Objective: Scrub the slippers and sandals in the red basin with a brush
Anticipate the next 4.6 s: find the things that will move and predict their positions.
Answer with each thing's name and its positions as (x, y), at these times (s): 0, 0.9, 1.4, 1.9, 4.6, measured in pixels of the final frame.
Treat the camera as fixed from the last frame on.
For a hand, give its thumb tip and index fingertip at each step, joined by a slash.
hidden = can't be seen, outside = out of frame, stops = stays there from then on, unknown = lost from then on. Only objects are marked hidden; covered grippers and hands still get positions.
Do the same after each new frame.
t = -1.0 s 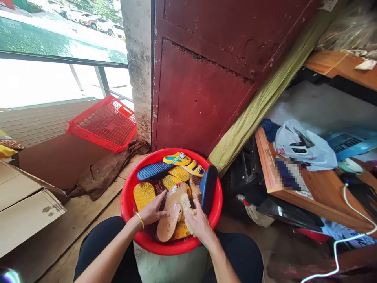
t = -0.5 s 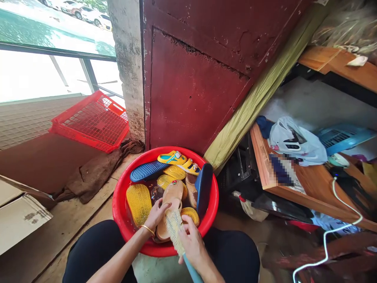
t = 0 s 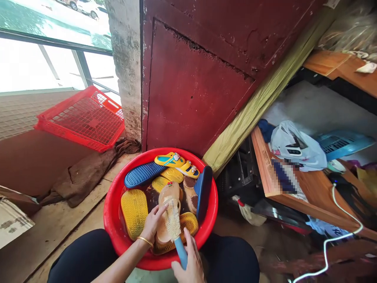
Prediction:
beige flip-flop sandal: (167, 212) (170, 213) (171, 213) (165, 210) (165, 205)
scrub brush with blue handle: (177, 234) (176, 217) (178, 215) hidden (180, 202)
left hand: (168, 206)/(167, 206) (171, 207)/(170, 203) (173, 208)/(170, 202) (166, 210)/(163, 197) (153, 215)/(158, 203)
right hand: (178, 262)/(183, 230) (177, 230)/(178, 214) (181, 232)/(180, 215) unknown

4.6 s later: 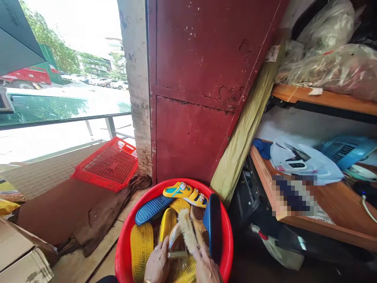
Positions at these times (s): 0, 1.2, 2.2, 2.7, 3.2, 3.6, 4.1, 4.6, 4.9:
beige flip-flop sandal: (175, 242) (184, 243) (178, 245) (180, 247) (180, 241) (174, 249) (179, 247) (177, 246) (174, 245)
scrub brush with blue handle: (190, 237) (194, 252) (196, 231) (196, 236) (189, 260) (183, 248) (197, 234) (187, 242) (185, 251)
left hand: (163, 256)/(168, 241) (178, 261)/(177, 241) (173, 267)/(172, 235) (178, 263)/(177, 233) (176, 258)/(173, 229) (174, 258)/(172, 230) (173, 276)/(170, 240) (175, 264)/(174, 242) (175, 263)/(170, 239)
right hand: (202, 267)/(189, 249) outside/(199, 262) (202, 252)/(195, 237) (205, 254)/(197, 244) outside/(192, 268) (193, 272)/(186, 257) (203, 253)/(195, 241) (196, 272)/(189, 255) (194, 282)/(186, 266)

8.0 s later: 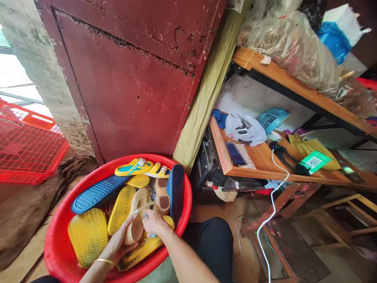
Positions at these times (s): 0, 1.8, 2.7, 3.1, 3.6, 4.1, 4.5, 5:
beige flip-flop sandal: (137, 218) hidden (125, 210) (135, 212) (129, 216) stops
scrub brush with blue handle: (148, 216) (170, 234) (162, 182) (161, 190) (158, 193) stops
right hand: (146, 222)/(142, 219) (183, 245)/(170, 234) (155, 193)/(155, 188) (154, 201)/(155, 198) (154, 208)/(155, 203) (155, 203)/(156, 202) stops

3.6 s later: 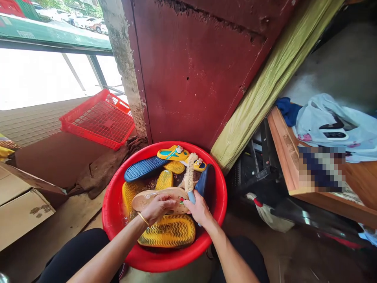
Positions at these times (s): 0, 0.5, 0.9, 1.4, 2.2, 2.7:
left hand: (178, 202)/(178, 201) (178, 194)/(176, 200) (179, 197)/(177, 202) (178, 199)/(177, 202) (178, 196)/(173, 203) (177, 194)/(172, 203)

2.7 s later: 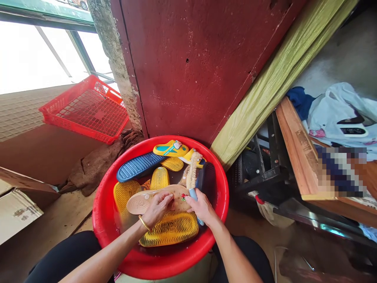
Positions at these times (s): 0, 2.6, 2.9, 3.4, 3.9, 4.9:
beige flip-flop sandal: (160, 200) (152, 201) (151, 206) (154, 206) (154, 205) (155, 202)
scrub brush with blue handle: (191, 186) (179, 188) (180, 184) (177, 183) (171, 197) (192, 185)
left hand: (176, 195)/(171, 204) (174, 190)/(176, 190) (174, 193)/(177, 192) (166, 184)/(179, 187) unknown
right hand: (185, 197)/(187, 196) (185, 216)/(176, 196) (182, 200)/(179, 185) (181, 200)/(179, 186) (179, 216)/(175, 201) (194, 197)/(192, 187)

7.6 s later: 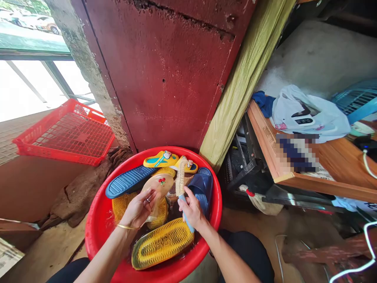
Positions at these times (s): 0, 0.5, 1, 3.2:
beige flip-flop sandal: (154, 197) (152, 203) (151, 210) (152, 211)
scrub brush with blue handle: (181, 193) (163, 199) (165, 196) (175, 208)
right hand: (181, 200)/(182, 188) (170, 216)/(163, 200) (172, 212)/(167, 197) (179, 227)/(175, 211)

